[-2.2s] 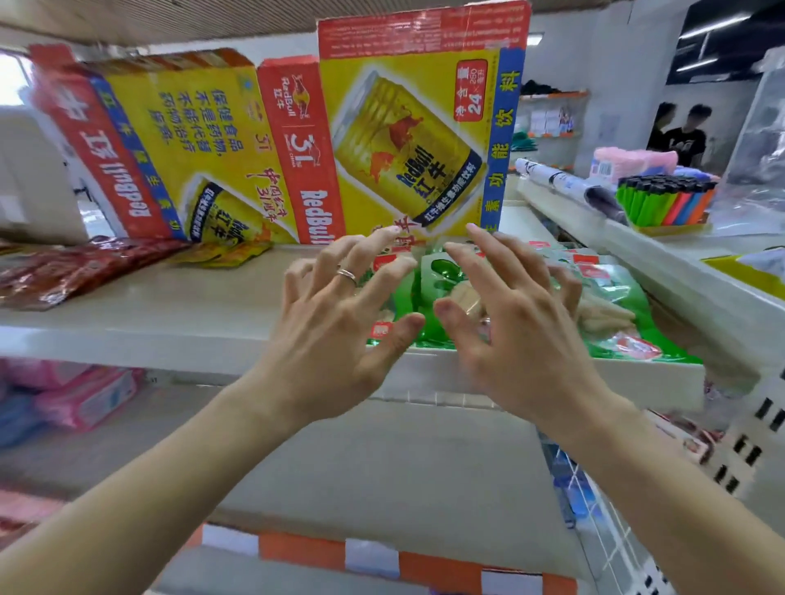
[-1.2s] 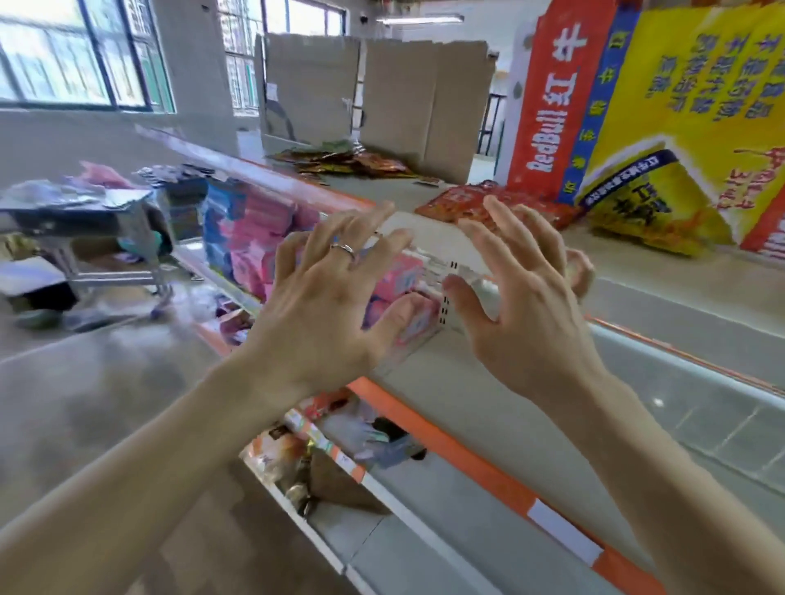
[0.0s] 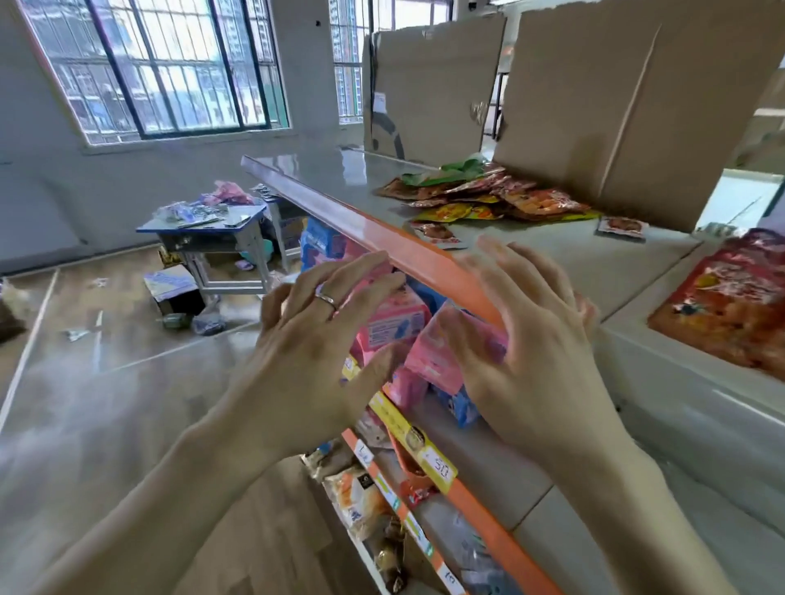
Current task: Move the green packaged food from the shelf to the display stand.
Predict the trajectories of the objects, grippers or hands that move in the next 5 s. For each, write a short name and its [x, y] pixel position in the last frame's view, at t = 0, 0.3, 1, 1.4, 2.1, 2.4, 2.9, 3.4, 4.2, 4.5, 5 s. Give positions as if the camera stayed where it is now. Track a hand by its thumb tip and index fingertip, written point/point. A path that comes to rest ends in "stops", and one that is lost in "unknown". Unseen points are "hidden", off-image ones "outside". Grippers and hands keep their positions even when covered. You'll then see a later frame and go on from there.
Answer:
green pickled radish packet: [448, 174] [448, 174] [448, 174] [448, 174] [436, 169] [443, 112] [440, 112] [431, 106] outside hidden hidden
left hand: [395, 343]/[395, 274] [373, 305]/[367, 246] [365, 197]/[378, 160] [397, 142]/[415, 110] [452, 152]/[461, 139] [435, 110]/[448, 99] [437, 98]/[443, 102] [426, 92]/[437, 104] outside unknown
right hand: [445, 304]/[451, 251] [422, 297]/[427, 243] [387, 174]/[409, 142] [405, 133]/[428, 117] [440, 169]/[450, 185] [443, 140]/[460, 173] [447, 130]/[464, 158] [422, 138]/[455, 171] unknown

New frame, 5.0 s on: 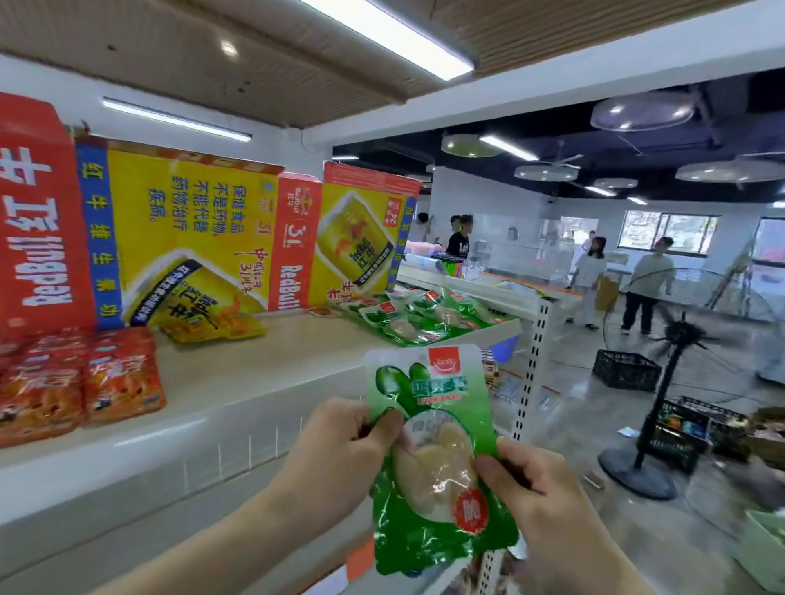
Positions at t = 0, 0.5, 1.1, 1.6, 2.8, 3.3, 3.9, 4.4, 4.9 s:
green pickled radish packet: [435, 458] [417, 347] [376, 327] [393, 334] [388, 350] [394, 339] [397, 341] [402, 336] [403, 334]
left hand: [399, 409]/[402, 456] [389, 313]/[387, 341] [365, 299]/[368, 317] [387, 321]/[385, 321] [390, 326]/[385, 326] [410, 320]/[401, 317] [412, 322]/[405, 315] [432, 291]/[389, 277] [453, 322]/[441, 302]
right hand: [474, 460]/[460, 470] [434, 341]/[439, 362] [402, 316]/[428, 327] [420, 322]/[443, 327] [389, 293]/[389, 290] [381, 297]/[375, 302] [376, 295]/[374, 291] [418, 239]/[411, 241] [462, 308]/[444, 296]

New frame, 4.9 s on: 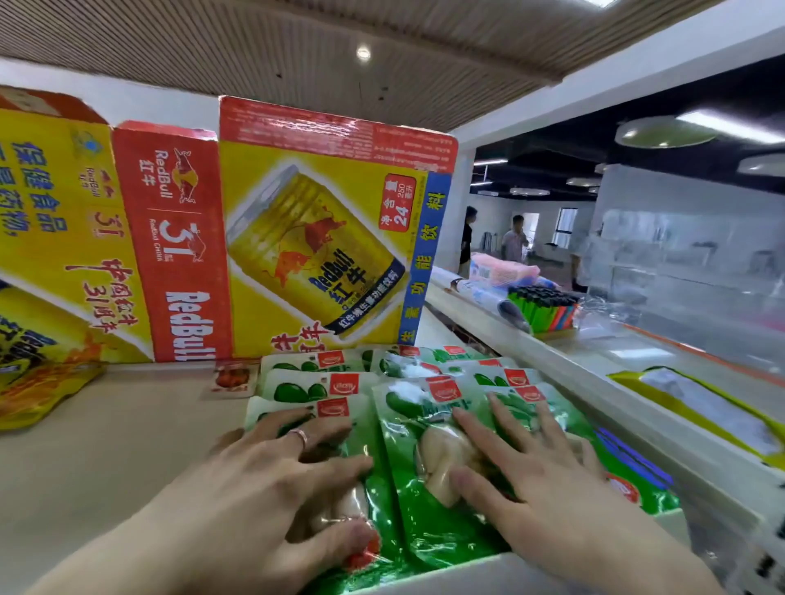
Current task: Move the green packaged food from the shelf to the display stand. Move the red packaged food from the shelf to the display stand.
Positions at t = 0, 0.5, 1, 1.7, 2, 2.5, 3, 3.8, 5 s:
left hand: [389, 532]/[403, 435] [397, 537]/[409, 437] [368, 485]/[364, 385] outside unknown
right hand: [458, 469]/[447, 403] [483, 487]/[448, 414] [465, 475]/[436, 380] outside unknown

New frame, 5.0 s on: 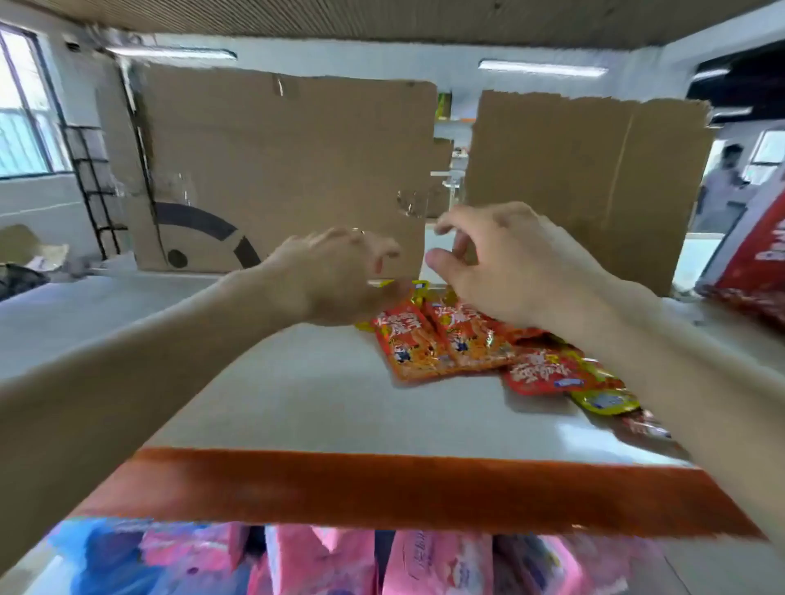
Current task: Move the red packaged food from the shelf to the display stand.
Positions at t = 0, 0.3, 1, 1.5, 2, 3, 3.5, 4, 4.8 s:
red Konchew snack packet: [410, 341] [412, 348] [389, 251] [398, 249] [400, 241] outside hidden outside outside
left hand: [416, 281]/[398, 260] [435, 332]/[397, 310] [389, 197]/[371, 195] [383, 197]/[379, 226] [381, 194]/[387, 215] outside outside outside outside
right hand: [425, 250]/[434, 235] [426, 277]/[443, 297] [417, 293]/[456, 318] [422, 276]/[451, 307] [428, 270]/[430, 290] outside unknown

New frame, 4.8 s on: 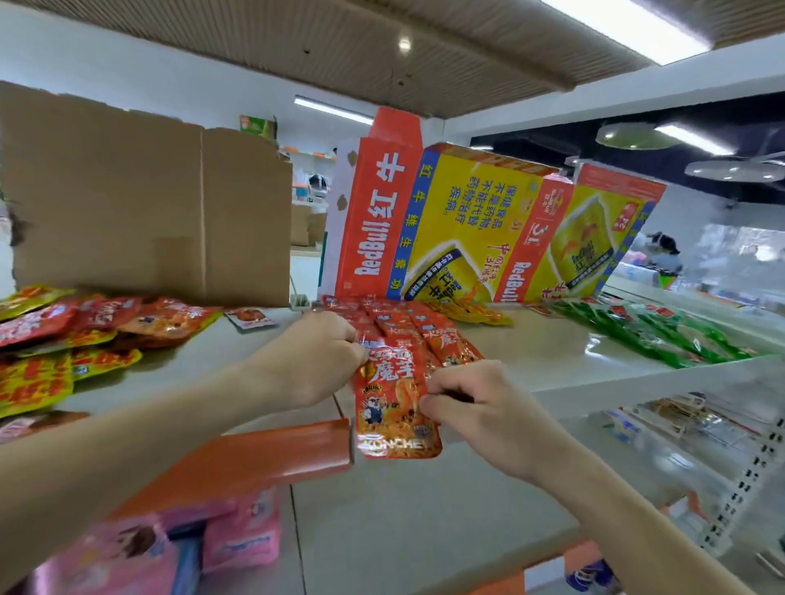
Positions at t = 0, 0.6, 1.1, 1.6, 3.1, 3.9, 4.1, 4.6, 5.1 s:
red Konchew snack packet: [395, 399] [374, 367] [372, 370] [378, 384] stops
red Konchew snack packet: hidden hidden hidden hidden [94, 317] outside outside outside outside
left hand: [364, 343]/[352, 370] [349, 320]/[339, 341] [347, 318]/[324, 346] [376, 291]/[355, 298] outside outside outside outside outside
right hand: [416, 398]/[444, 423] [400, 354]/[412, 370] [401, 349]/[418, 367] [405, 336]/[411, 340] [16, 273]/[78, 310] [68, 236]/[80, 254] [51, 225]/[68, 244] [15, 280]/[39, 308] [8, 284]/[33, 310]

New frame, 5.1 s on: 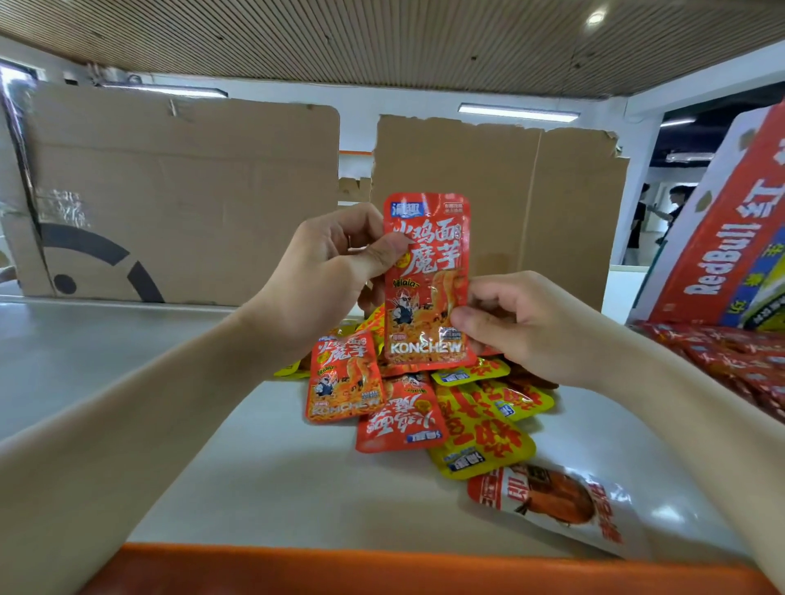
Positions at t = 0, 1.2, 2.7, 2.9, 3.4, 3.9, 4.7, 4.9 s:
red Konchew snack packet: [427, 280] [523, 285] outside outside outside outside outside outside
left hand: [400, 240]/[386, 265] [489, 234]/[452, 290] outside outside outside outside outside outside
right hand: [450, 312]/[464, 340] [531, 321]/[581, 359] outside outside outside outside outside outside

